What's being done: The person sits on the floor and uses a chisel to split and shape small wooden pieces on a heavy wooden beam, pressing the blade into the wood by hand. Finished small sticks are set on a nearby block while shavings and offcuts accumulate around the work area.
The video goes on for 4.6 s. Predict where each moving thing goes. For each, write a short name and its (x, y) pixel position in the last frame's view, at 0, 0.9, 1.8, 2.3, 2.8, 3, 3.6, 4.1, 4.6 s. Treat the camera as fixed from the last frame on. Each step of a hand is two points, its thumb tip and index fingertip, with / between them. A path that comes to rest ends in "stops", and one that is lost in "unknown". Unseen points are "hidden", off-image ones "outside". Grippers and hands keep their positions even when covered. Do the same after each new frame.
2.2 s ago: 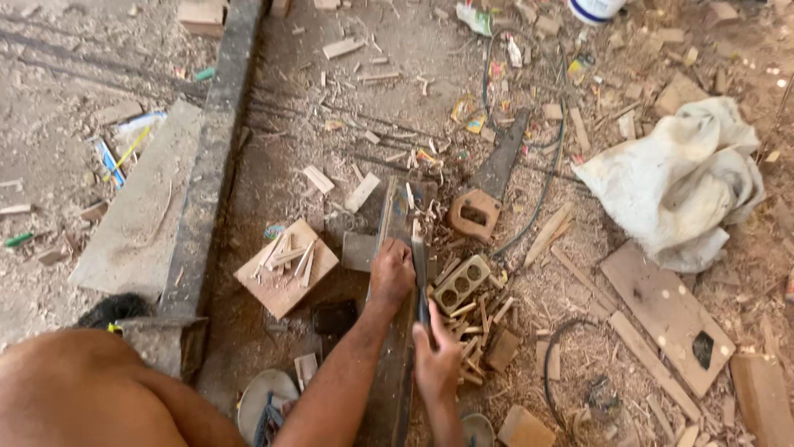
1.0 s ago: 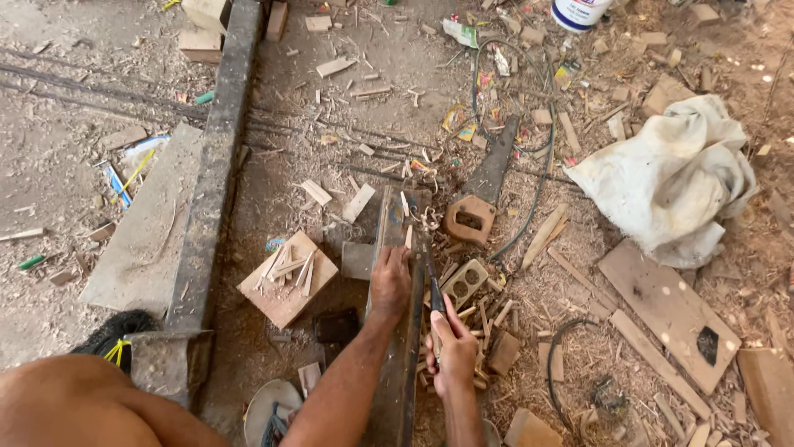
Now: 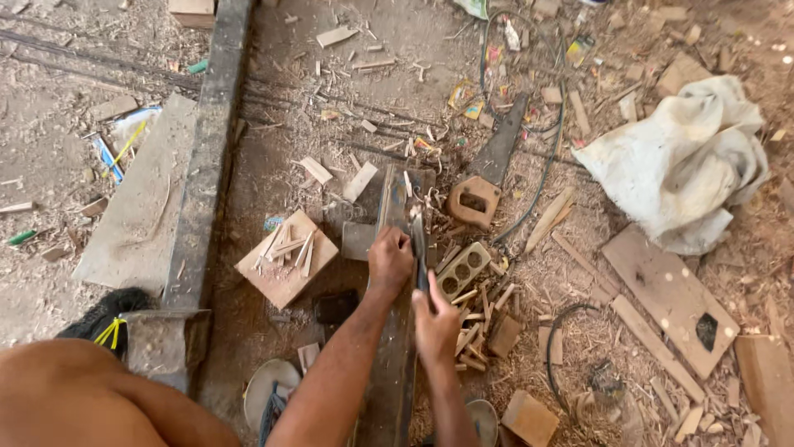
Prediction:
black-handled chisel: (421, 261) (422, 277) (421, 269) (423, 276) (424, 258) (421, 274) (444, 314) (533, 318) (509, 316)
small wooden stick: (413, 220) (414, 221) (413, 218) (413, 223) (412, 223) (414, 219) (332, 232) (286, 242) (286, 242)
left hand: (406, 239)/(404, 240) (407, 239)/(405, 239) (407, 240)/(402, 241) (406, 238)/(402, 238) (410, 237)/(404, 239) (409, 240)/(404, 239) (332, 254)/(328, 249) (437, 338)/(441, 332) (449, 281)/(449, 280)
right hand: (419, 306)/(432, 285) (418, 291)/(437, 263) (418, 309)/(435, 285) (421, 312)/(430, 290) (423, 302)/(434, 282) (421, 295)/(433, 272) (452, 317)/(451, 297) (537, 337)/(536, 315) (514, 330)/(513, 306)

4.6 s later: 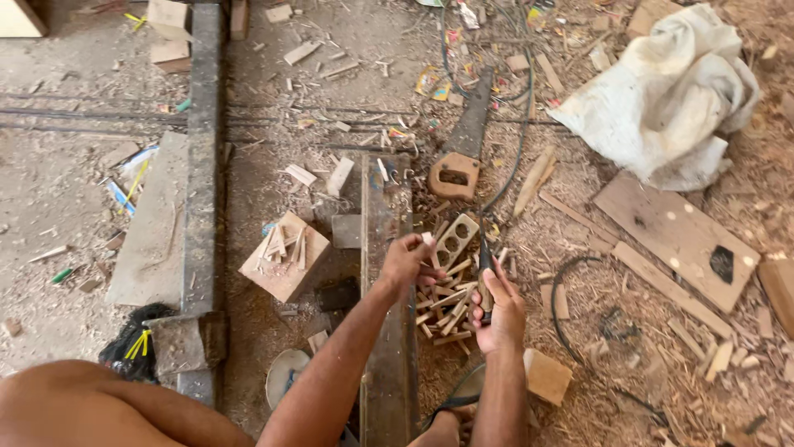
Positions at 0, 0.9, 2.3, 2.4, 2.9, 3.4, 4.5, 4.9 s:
black-handled chisel: (485, 263) (415, 229) (405, 253) (404, 239) (404, 242) (405, 245) (402, 222) (403, 222)
small wooden stick: (431, 250) (393, 201) (396, 201) (395, 197) (394, 197) (394, 198) (391, 196) (388, 194)
left hand: (430, 245)/(432, 246) (395, 218)/(390, 215) (385, 209)/(386, 212) (387, 215)/(391, 214) (384, 215)/(388, 212) (385, 213)/(389, 213) (385, 213)/(389, 212) (389, 209)/(384, 207)
right hand: (488, 273)/(490, 255) (420, 257)/(425, 236) (408, 280)/(420, 258) (409, 269)/(418, 250) (410, 274)/(420, 256) (411, 282)/(424, 259) (410, 258)/(419, 239) (411, 262)/(420, 242)

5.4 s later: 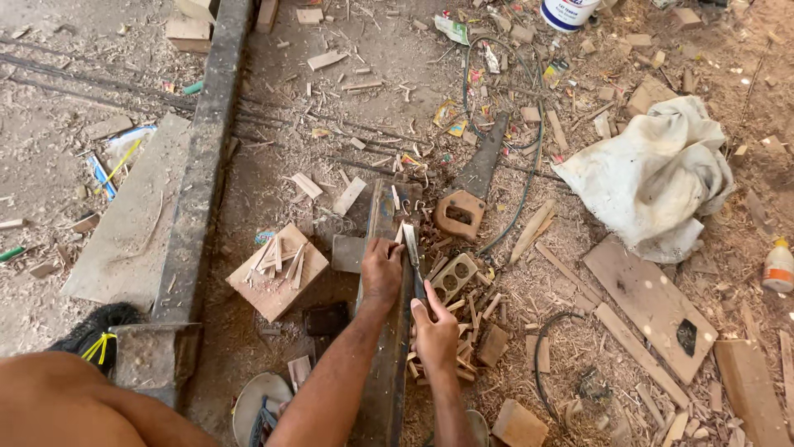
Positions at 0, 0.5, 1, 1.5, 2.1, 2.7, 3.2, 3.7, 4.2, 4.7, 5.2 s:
black-handled chisel: (417, 271) (418, 265) (412, 273) (411, 273) (416, 273) (411, 288) (411, 285) (412, 277) (416, 287) (414, 289) (409, 268)
right hand: (414, 306)/(427, 283) (415, 303)/(429, 282) (411, 313)/(424, 293) (415, 306)/(427, 284) (414, 308)/(428, 285) (411, 325)/(425, 305) (408, 317)/(424, 294) (411, 311)/(424, 288) (417, 325)/(430, 302) (418, 323)/(430, 300) (410, 311)/(421, 291)

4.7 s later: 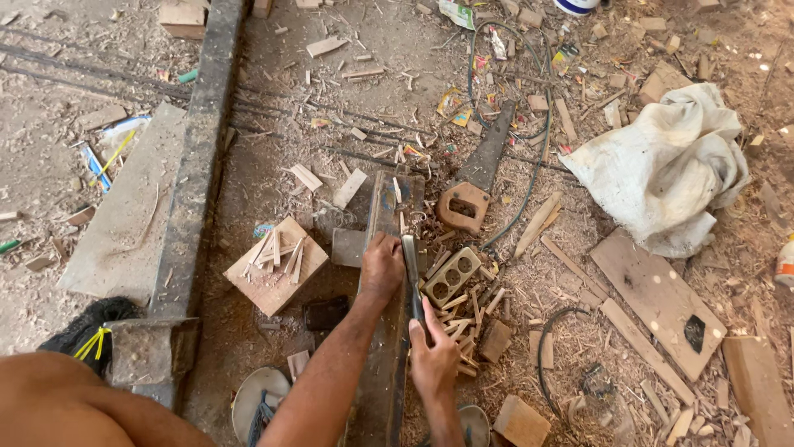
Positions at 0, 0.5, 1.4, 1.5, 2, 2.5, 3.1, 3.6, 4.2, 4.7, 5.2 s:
black-handled chisel: (414, 286) (410, 264) (415, 263) (416, 265) (412, 279) (487, 322) (507, 333) (513, 331) (504, 328) (461, 290) (424, 268)
small wooden stick: (402, 225) (400, 226) (402, 231) (402, 231) (402, 228) (285, 259) hidden hidden hidden hidden hidden
small wooden stick: hidden hidden hidden hidden hidden hidden hidden (441, 306) (387, 256) (405, 250) (402, 230)
left hand: (400, 246)/(400, 245) (398, 243)/(396, 243) (402, 244)/(399, 243) (400, 245)/(399, 243) (398, 247)/(399, 242) (297, 267)/(288, 262) (439, 348)/(441, 344) (443, 323)/(441, 292) (385, 253)/(386, 247) (403, 261)/(398, 250) (403, 245)/(395, 241)
right hand: (419, 321)/(432, 297) (411, 308)/(422, 288) (415, 307)/(428, 284) (413, 306)/(425, 284) (414, 301)/(425, 279) (489, 340)/(492, 321) (508, 353)/(509, 334) (516, 343)/(512, 329) (505, 336)/(500, 325) (457, 311)/(464, 292) (430, 303)/(436, 281)

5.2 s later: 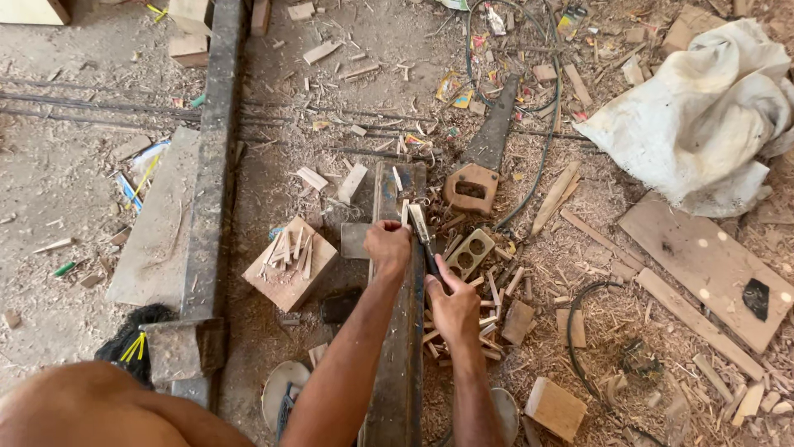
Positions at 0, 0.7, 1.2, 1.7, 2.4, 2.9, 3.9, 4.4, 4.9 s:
black-handled chisel: (427, 248) (414, 286) (414, 278) (412, 261) (413, 248) (429, 262) (415, 259) (411, 268) (413, 254)
left hand: (407, 229)/(399, 226) (395, 240)/(397, 241) (393, 237)/(395, 238) (392, 230)/(395, 233) (398, 235)/(397, 236) stops
right hand: (435, 282)/(441, 260) (411, 327)/(426, 303) (411, 317)/(428, 295) (412, 298)/(426, 274) (416, 274)/(428, 250) (428, 292)/(438, 270) (414, 300)/(428, 278) (410, 291)/(424, 266) (415, 292)/(429, 267)

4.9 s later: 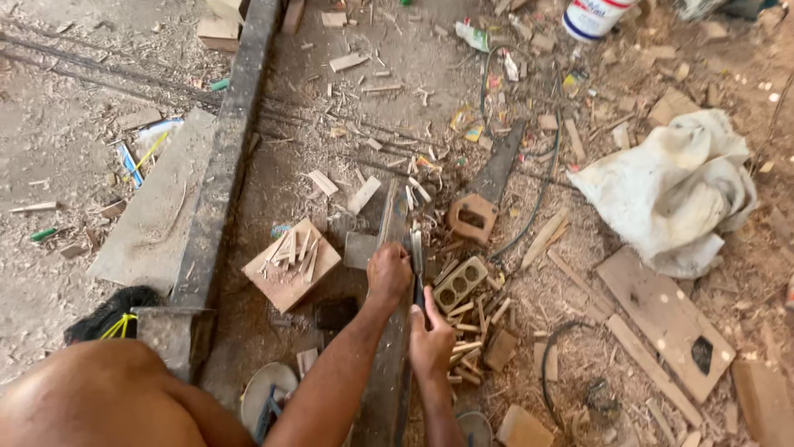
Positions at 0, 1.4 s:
black-handled chisel: (418, 276) (425, 254)
right hand: (416, 313)/(431, 291) (423, 283)/(436, 269)

